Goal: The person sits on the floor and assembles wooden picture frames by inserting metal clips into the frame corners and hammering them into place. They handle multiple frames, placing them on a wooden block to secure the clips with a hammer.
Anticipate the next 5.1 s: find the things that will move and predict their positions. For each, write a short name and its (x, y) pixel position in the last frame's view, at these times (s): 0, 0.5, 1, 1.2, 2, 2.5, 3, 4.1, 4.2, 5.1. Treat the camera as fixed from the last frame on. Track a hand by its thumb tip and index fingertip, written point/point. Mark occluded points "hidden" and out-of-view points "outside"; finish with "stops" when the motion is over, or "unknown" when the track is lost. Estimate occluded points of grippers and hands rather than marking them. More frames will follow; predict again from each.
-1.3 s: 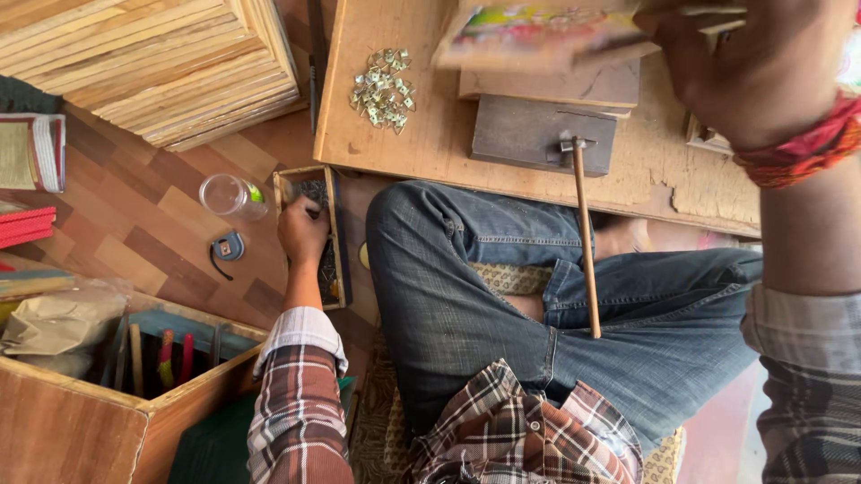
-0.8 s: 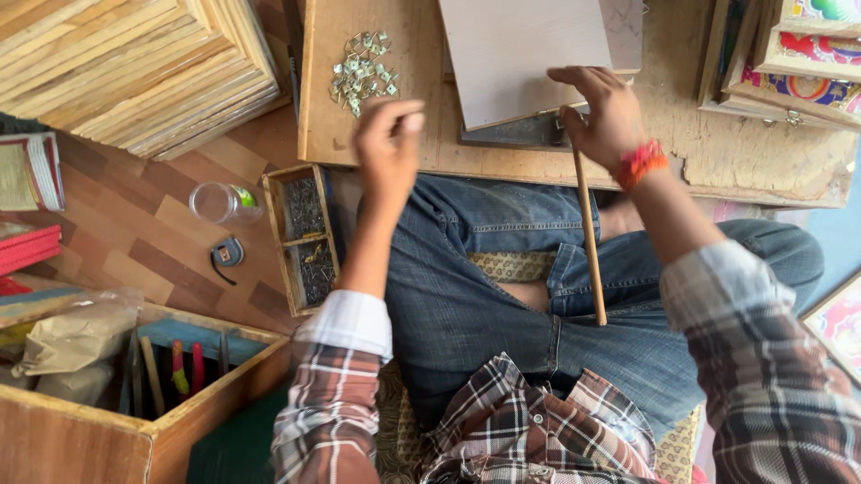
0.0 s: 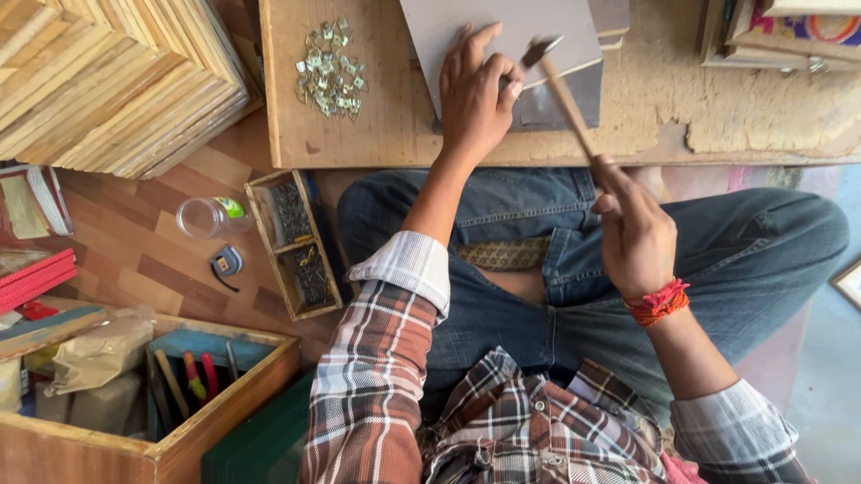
wooden-handled claw hammer: (574, 118) (567, 138) (581, 138) (576, 156) (528, 210) stops
wooden frame with colourful picture: (504, 30) (516, 43) (508, 61) (497, 55) outside outside stops
wooden frame with colourful picture: hidden hidden hidden hidden hidden hidden hidden (422, 104) (409, 118) (425, 107)
left hand: (517, 84)/(511, 79) (496, 88)/(507, 48) (495, 85)/(508, 29) (489, 86)/(495, 29) outside unknown
right hand: (608, 194)/(608, 156) (603, 205)/(599, 168) (591, 211)/(592, 169) (592, 221)/(598, 181) (627, 38)/(627, 29) (647, 47)/(638, 46) (361, 81)/(366, 76) (480, 21)/outside (481, 33)/(472, 19) (427, 48)/(385, 11)

